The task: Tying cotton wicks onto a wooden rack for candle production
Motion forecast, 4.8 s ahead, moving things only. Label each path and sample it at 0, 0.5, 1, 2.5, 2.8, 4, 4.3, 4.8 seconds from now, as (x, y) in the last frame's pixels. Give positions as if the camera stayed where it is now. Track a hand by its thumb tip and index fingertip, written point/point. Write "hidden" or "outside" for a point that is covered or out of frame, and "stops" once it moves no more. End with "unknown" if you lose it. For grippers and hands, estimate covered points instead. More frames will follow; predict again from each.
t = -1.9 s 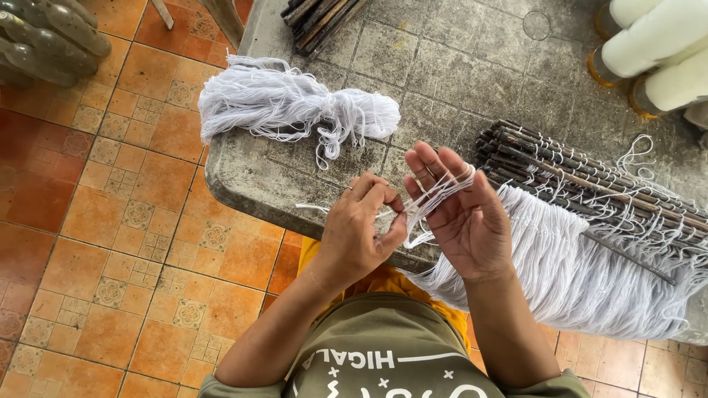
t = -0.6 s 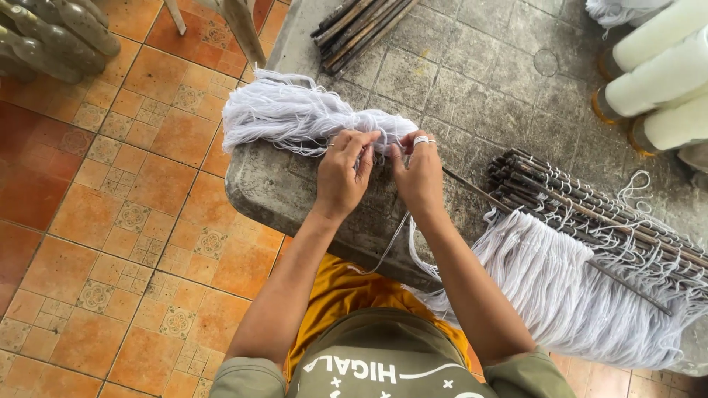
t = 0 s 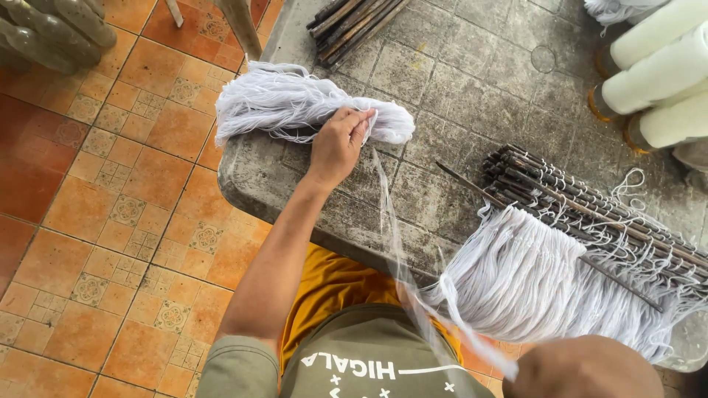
small bunch of knotted white wicks: (476, 343) (558, 185) (452, 199) (424, 201) (438, 195) (425, 209) stops
single white cotton wick: (393, 238) (451, 196) (396, 215) (402, 211) (410, 214) (410, 217) (410, 218) (404, 224)
left hand: (364, 123)/(370, 111) (413, 183)/(430, 174) (375, 169)/(382, 169) (403, 211)/(403, 216) (407, 221)/(405, 224) (408, 220)/(407, 213) (409, 219)/(413, 207) (406, 223)/(408, 210)
right hand: (463, 309)/(467, 308) (507, 184)/(518, 180) (427, 210)/(433, 207) (407, 202)/(401, 201) (425, 193)/(416, 189) (405, 217)/(401, 212) stops

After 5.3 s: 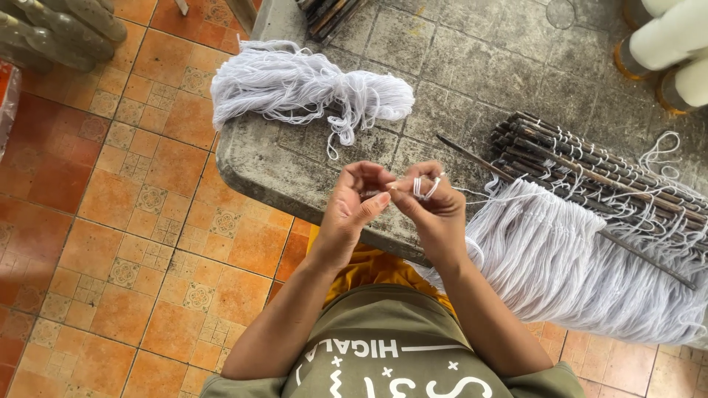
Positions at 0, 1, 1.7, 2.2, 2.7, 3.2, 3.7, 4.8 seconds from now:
small bunch of knotted white wicks: (424, 188) (548, 170) (419, 176) (463, 202) (442, 187) (459, 191) (458, 186) (448, 188)
single white cotton wick: (387, 190) (367, 181) (354, 186) (364, 211) (357, 197) (408, 199) stops
left hand: (392, 198)/(386, 173) (246, 174)/(238, 175) (342, 188)/(340, 191) (381, 205)/(386, 198) (383, 200)/(385, 193) (400, 200)/(396, 203) (404, 205)/(408, 201) (400, 186)/(399, 189)
right hand: (393, 190)/(395, 182) (524, 180)/(522, 174) (354, 188)/(358, 179) (391, 216)/(395, 204) (395, 192)/(401, 190) (405, 202)/(413, 194) (411, 198)/(416, 194) (416, 183)/(412, 195)

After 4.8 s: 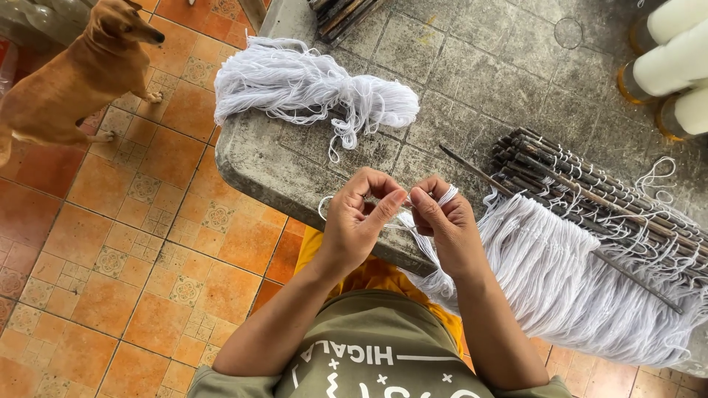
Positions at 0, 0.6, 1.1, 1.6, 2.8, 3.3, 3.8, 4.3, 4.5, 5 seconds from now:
small bunch of knotted white wicks: (447, 197) (460, 196) (460, 210) (447, 202) (437, 218) (457, 213) (410, 200) (375, 167) (376, 168) (386, 170)
single white cotton wick: (406, 201) (400, 194) (400, 205) (417, 203) (380, 209) hidden hidden hidden hidden hidden
left hand: (400, 192)/(398, 196) (385, 184)/(387, 192) (391, 210)/(390, 218) (413, 192)/(408, 191) (423, 232)/(400, 158) (376, 238)/(374, 256) (353, 123)/(359, 121) (350, 116)/(358, 112) (362, 124)/(373, 108) (367, 134)/(372, 124)
right hand: (415, 190)/(410, 202) (418, 196)/(413, 197) (407, 201)/(413, 201) (432, 209)/(428, 222) (419, 219)/(396, 194) (543, 176)/(524, 151) (400, 149)/(393, 144) (388, 120)/(395, 120) (379, 133)/(387, 132) (402, 112)/(408, 108)

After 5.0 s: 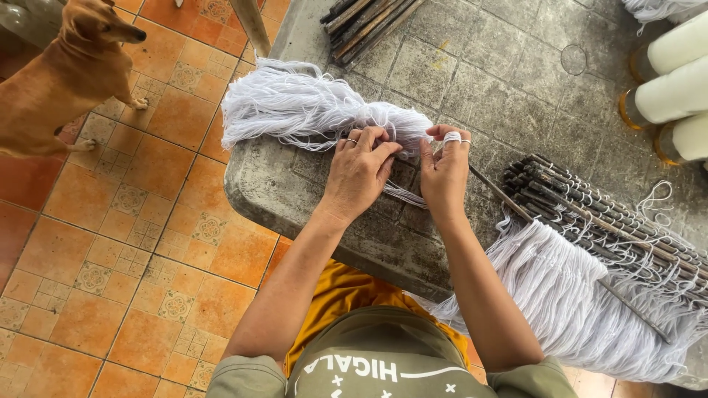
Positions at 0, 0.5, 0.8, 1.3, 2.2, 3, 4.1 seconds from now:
small bunch of knotted white wicks: (409, 197) (409, 198) (441, 225) outside (489, 226) (444, 235) (473, 227)
single white cotton wick: hidden (416, 153) (440, 178) (458, 353) (433, 220) (417, 220) (432, 245)
left hand: (390, 161)/(395, 151) (392, 159)/(394, 151) (391, 159)/(388, 150) (389, 163)/(403, 154) (408, 219)/(414, 222) (425, 224)/(430, 239) (418, 245)/(407, 259)
right hand: (427, 140)/(432, 135) (427, 164)/(429, 168) (460, 195)/(460, 197) (603, 394)/(613, 390) (451, 240)/(453, 230) (426, 237)/(418, 240) (456, 223)/(445, 221)

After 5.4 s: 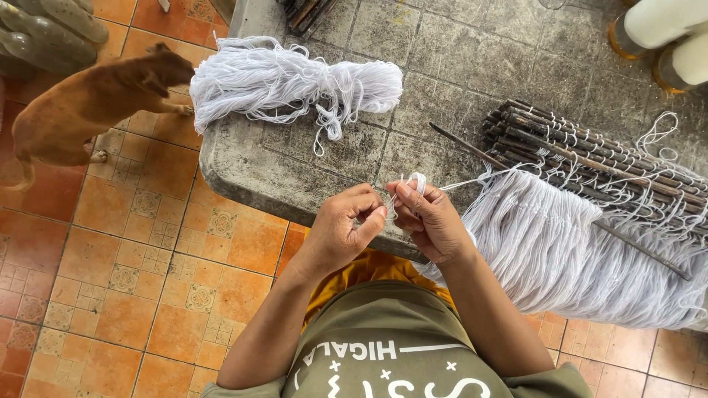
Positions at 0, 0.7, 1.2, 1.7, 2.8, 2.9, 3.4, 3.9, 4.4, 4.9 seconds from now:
small bunch of knotted white wicks: (418, 184) (594, 168) (595, 167) (490, 153) (385, 147) (383, 149) (390, 138) (438, 222) (444, 220) (433, 235)
single white cotton wick: (392, 203) (377, 165) (395, 165) (405, 161) (366, 154) (365, 156) (370, 171) (296, 152) (277, 148) (315, 195)
left hand: (387, 206)/(372, 228) (190, 176)/(205, 197) (262, 193)/(257, 167) (273, 154)/(278, 156) (354, 157)/(351, 159) (354, 157)/(351, 160) (347, 163)/(346, 157) (81, 100)/(83, 109) (54, 99)/(49, 97) (291, 142)/(284, 139)
right hand: (402, 187)/(394, 191) (557, 142)/(566, 162) (558, 135)/(565, 163) (453, 161)/(464, 150) (367, 166)/(369, 144) (365, 167)/(366, 147) (373, 187)/(367, 143) (407, 192)/(407, 182) (433, 196)/(441, 198) (455, 169)/(417, 163)

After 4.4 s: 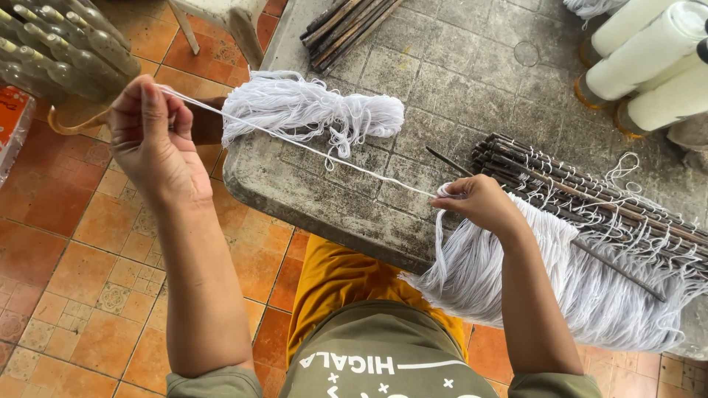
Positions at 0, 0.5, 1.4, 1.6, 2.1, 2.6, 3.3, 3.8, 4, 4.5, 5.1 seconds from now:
small bunch of knotted white wicks: (440, 227) (431, 228) (439, 186) (458, 180) (454, 180) (445, 187) (441, 189) (429, 186) (451, 186) (438, 187) (442, 190)
single white cotton wick: (304, 147) (337, 179) (366, 201) (371, 209) (414, 193) (412, 193) (397, 188) (397, 197) (399, 191) (407, 195) (365, 181)
left hand: (151, 87)/(146, 86) (322, 134)/(317, 132) (393, 188)/(395, 184) (401, 188)/(403, 183) (421, 200)/(411, 189) (416, 191)/(415, 183) (376, 178)/(381, 184) (393, 192)/(390, 197) (399, 208)/(398, 219) (396, 192)/(395, 199) (424, 198)/(415, 201)
right hand: (430, 205)/(437, 208) (450, 172)/(419, 167) (388, 213)/(390, 201) (413, 198)/(418, 186) (413, 185)/(420, 183) (423, 192)/(422, 198) (416, 195)/(411, 200) (392, 203)/(396, 198) (401, 192)/(410, 190) (412, 206)/(408, 203) (466, 167)/(432, 150)

